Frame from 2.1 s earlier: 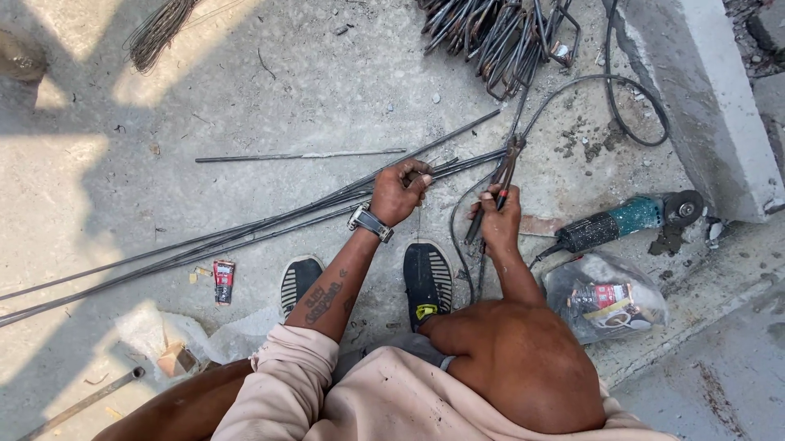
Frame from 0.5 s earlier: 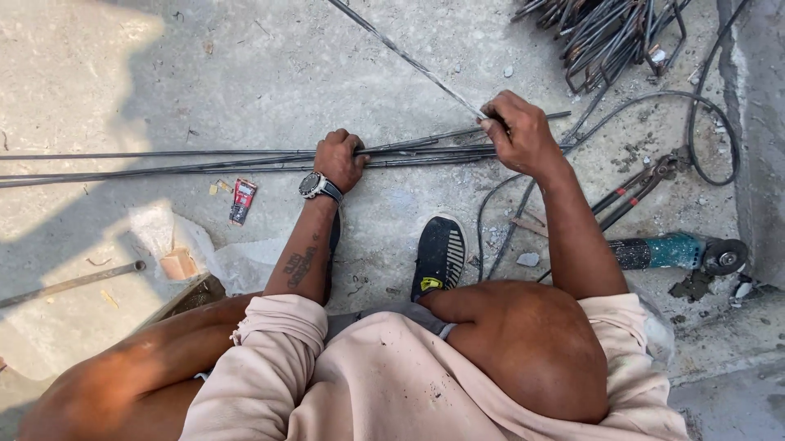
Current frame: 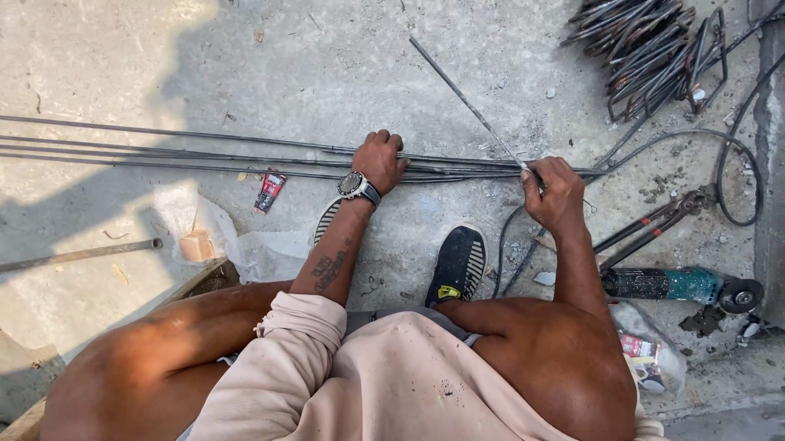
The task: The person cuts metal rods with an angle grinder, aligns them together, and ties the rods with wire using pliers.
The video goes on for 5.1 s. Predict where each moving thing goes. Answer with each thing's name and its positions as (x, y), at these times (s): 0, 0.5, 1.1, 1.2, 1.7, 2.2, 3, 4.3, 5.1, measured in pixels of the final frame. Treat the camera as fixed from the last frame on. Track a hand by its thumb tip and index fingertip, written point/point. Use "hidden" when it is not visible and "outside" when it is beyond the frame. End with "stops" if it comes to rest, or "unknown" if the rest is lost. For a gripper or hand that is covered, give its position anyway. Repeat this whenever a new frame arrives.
short pale metal rod: (493, 132) (464, 165) (503, 177) (500, 175) (506, 175) (515, 176) (508, 174) (534, 169) (509, 149)
long dark metal rod: (288, 143) (280, 156) (290, 139) (283, 144) (312, 155) (311, 143) (255, 154) (226, 135) (208, 134)
bunch of long dark metal rods: (294, 165) (281, 181) (293, 165) (287, 167) (309, 180) (309, 166) (290, 177) (284, 162) (284, 162)
left hand: (404, 168)/(398, 153) (364, 172)/(366, 163) (407, 154)/(403, 159) (404, 158)/(401, 155) (415, 171)/(411, 172) (423, 166)/(420, 168) (421, 169)/(413, 171) (431, 163)/(423, 168) (415, 155)/(436, 148)
right hand: (527, 171)/(530, 166) (503, 182)/(499, 172) (535, 184)/(526, 180) (532, 181)/(522, 176) (535, 180)/(527, 174) (540, 176)/(532, 168) (453, 174)/(453, 164) (473, 231)/(482, 222) (432, 166)/(428, 171)

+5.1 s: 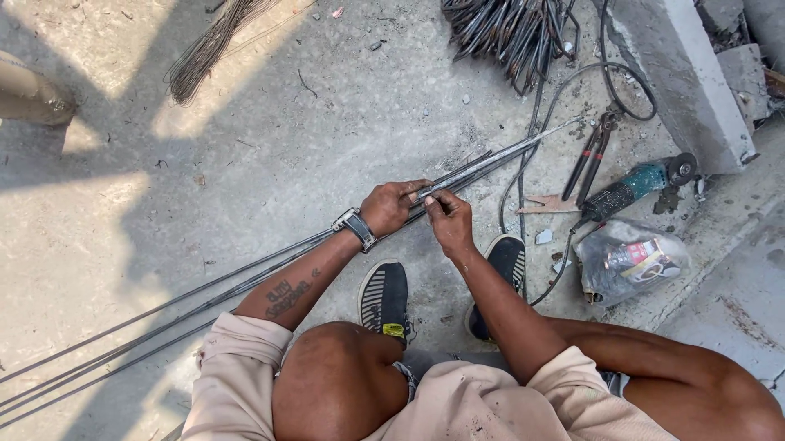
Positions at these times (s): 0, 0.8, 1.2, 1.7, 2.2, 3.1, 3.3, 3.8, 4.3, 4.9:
pliers with red and black handles: (592, 156) (592, 156) (592, 156) (592, 156) (592, 156) (452, 252) (443, 230) (457, 215) (461, 218) (451, 217)
short pale metal rod: (500, 154) (501, 150) (512, 142) (510, 139) (508, 130) (496, 124) (501, 127) (510, 127) stops
long dark metal rod: (227, 277) (225, 278) (230, 284) (244, 276) (304, 239) (218, 303) (206, 319) stops
thin piece of tie wire: (430, 196) (422, 188) (428, 189) (435, 185) (459, 216) (459, 216) (459, 216) hidden hidden hidden
left hand: (415, 196)/(428, 182) (419, 186)/(423, 179) (432, 179)/(429, 177) (428, 177)/(424, 178) (431, 167)/(428, 174) (417, 168)/(412, 179) (419, 172)/(415, 179) stops
right hand: (427, 199)/(425, 205) (427, 194)/(424, 197) (427, 193)/(424, 197) (448, 181)/(449, 182) (499, 179)/(496, 175) (477, 288)/(473, 256) (453, 275)/(456, 244) (469, 262)/(486, 227) (479, 251)/(487, 230) (469, 252)/(472, 224)

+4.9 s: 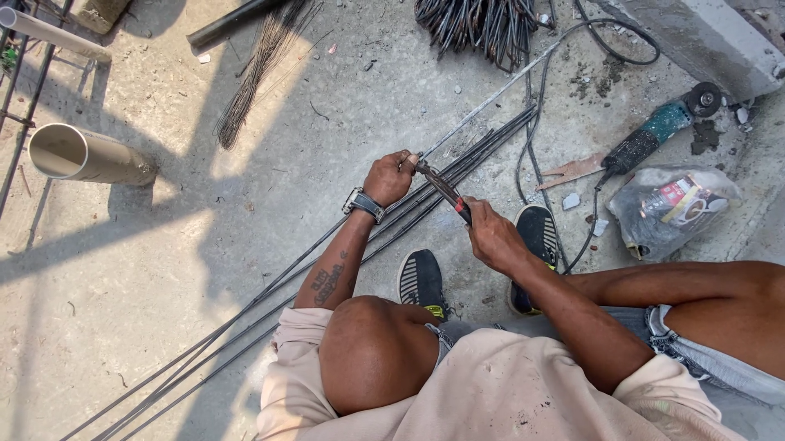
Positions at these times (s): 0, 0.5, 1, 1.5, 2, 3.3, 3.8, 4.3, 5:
pliers with red and black handles: (454, 200) (453, 199) (451, 205) (458, 204) (456, 209) (451, 207) (429, 210) (433, 206) (389, 204)
short pale metal rod: (487, 103) (489, 98) (487, 101) (486, 107) (486, 114) (484, 114) (475, 105) (465, 113) (438, 112)
long dark metal rod: (245, 307) (242, 307) (237, 313) (241, 310) (244, 306) (235, 311) (235, 307) (235, 298) (239, 277)
thin piece of tie wire: hidden hidden (422, 181) (442, 219) (433, 222) (474, 188) (452, 196) hidden hidden
left hand: (415, 156)/(413, 170) (414, 155)/(413, 167) (413, 157)/(413, 168) (415, 163)/(413, 166) (415, 164)/(413, 173) (410, 167)/(409, 175) (403, 160)/(401, 166) (402, 161)/(400, 171) (381, 161)/(379, 156)
right hand: (473, 225)/(470, 198) (465, 226)/(469, 216) (463, 225)/(456, 214) (470, 243)/(477, 229) (472, 246)/(472, 236) (482, 212)/(474, 232) (446, 242)/(442, 243) (450, 241)/(451, 245) (416, 238)/(422, 230)

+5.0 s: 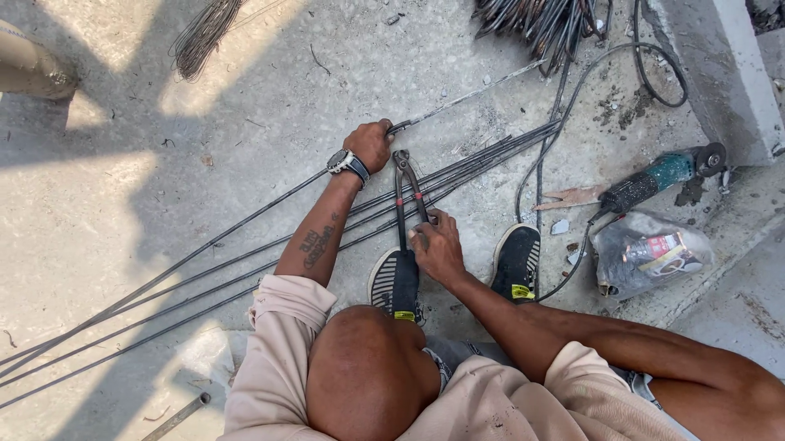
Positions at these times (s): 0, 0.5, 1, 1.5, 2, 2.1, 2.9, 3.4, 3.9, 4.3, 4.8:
short pale metal rod: (466, 97) (469, 107) (466, 106) (478, 112) (473, 117) (475, 112) (488, 108) (487, 95) (492, 76) (501, 73) (499, 76)
long dark metal rod: (208, 245) (202, 257) (204, 263) (235, 246) (206, 269) (203, 270) (198, 269) (167, 289) (180, 276) (194, 270) (195, 262)
thin piece of tie wire: hidden hidden (436, 166) (466, 120) (470, 120) (469, 121) (400, 156) (396, 141) (400, 136) (402, 141) (410, 140)
left hand: (391, 138)/(389, 130) (389, 147)/(381, 150) (389, 148)/(382, 152) (399, 152)/(392, 161) (399, 160)/(392, 159) (397, 160)/(392, 159) (399, 160)/(403, 143) (394, 149)/(399, 132) (395, 140)/(398, 123) (402, 132)/(394, 135) (401, 134)/(393, 140)
right hand: (417, 230)/(424, 223) (428, 173)/(434, 167) (434, 160)/(434, 163) (451, 117)/(444, 125) (451, 116)/(444, 126) (457, 119)/(446, 127) (401, 159)/(398, 164) (400, 133)/(399, 148) (399, 136)/(400, 143) (404, 149)/(402, 152) (413, 138)/(412, 143)

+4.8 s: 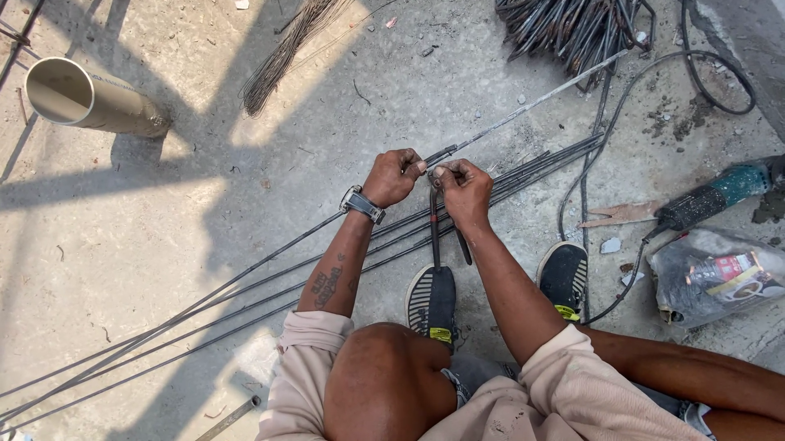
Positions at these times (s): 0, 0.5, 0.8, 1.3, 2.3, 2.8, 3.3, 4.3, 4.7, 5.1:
pliers with red and black handles: (439, 220) (438, 214) (482, 216) (465, 208) (457, 226) (470, 246) (476, 231) (488, 200) (479, 204) (473, 221)
short pale metal rod: (521, 110) (513, 112) (519, 112) (518, 118) (512, 117) (533, 166) (536, 146) (543, 99) (550, 94) (531, 87)
long dark metal rod: (233, 279) (232, 280) (227, 285) (226, 290) (220, 300) (161, 326) (204, 344) (262, 253) (264, 260) (261, 250)
thin piece of tie wire: (432, 172) (432, 181) (433, 186) (437, 185) (446, 182) (477, 209) hidden hidden (445, 179) (458, 174)
left hand: (424, 166)/(417, 172) (418, 165)/(410, 169) (421, 165)/(411, 170) (423, 166)/(413, 170) (418, 168)/(407, 174) (448, 185)/(439, 186) (442, 158)/(431, 164) (445, 150)/(435, 151) (449, 149)/(437, 153) (443, 137)/(434, 144)
right hand: (436, 170)/(435, 174) (427, 253)/(451, 224) (482, 248)/(484, 231) (484, 241)/(487, 207) (457, 239)/(459, 241) (466, 274)/(475, 270) unknown

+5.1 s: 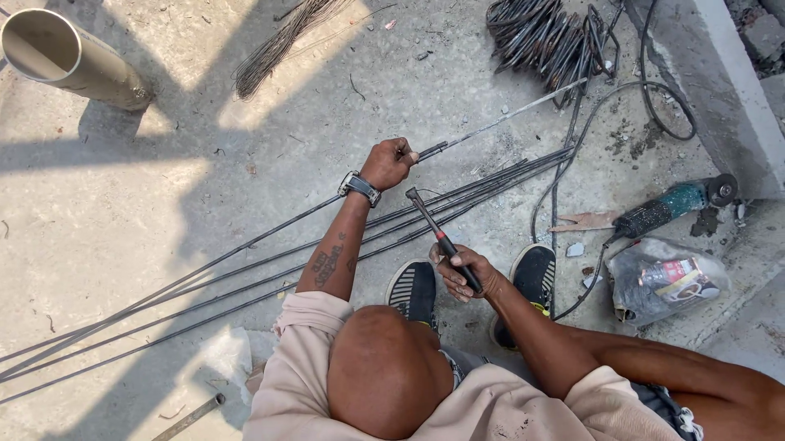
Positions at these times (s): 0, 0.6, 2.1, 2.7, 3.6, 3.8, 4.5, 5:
pliers with red and black handles: (440, 236) (440, 229) (475, 222) (475, 222) (468, 217) (436, 229) (406, 213) (406, 217)
short pale metal rod: (499, 119) (469, 133) (472, 135) (475, 127) (470, 126) stops
long dark metal rod: (223, 254) (226, 252) (222, 263) (218, 253) (215, 248) (206, 253) (204, 258) (203, 259)
thin piece of tie wire: (429, 191) (406, 189) (380, 187) (384, 184) (396, 180) (399, 179) (380, 179) (380, 178)
left hand: (416, 155)/(407, 161) (418, 197)/(405, 190) (377, 166)/(373, 177) (387, 173)/(377, 172) (380, 170)/(372, 170) stops
right hand: (454, 261)/(438, 259) (438, 251)/(447, 236) (385, 189)/(380, 191) (383, 193)/(384, 197) (465, 239)/(476, 223) (440, 253)/(447, 242) (419, 246)/(418, 219) (411, 235)/(423, 224)

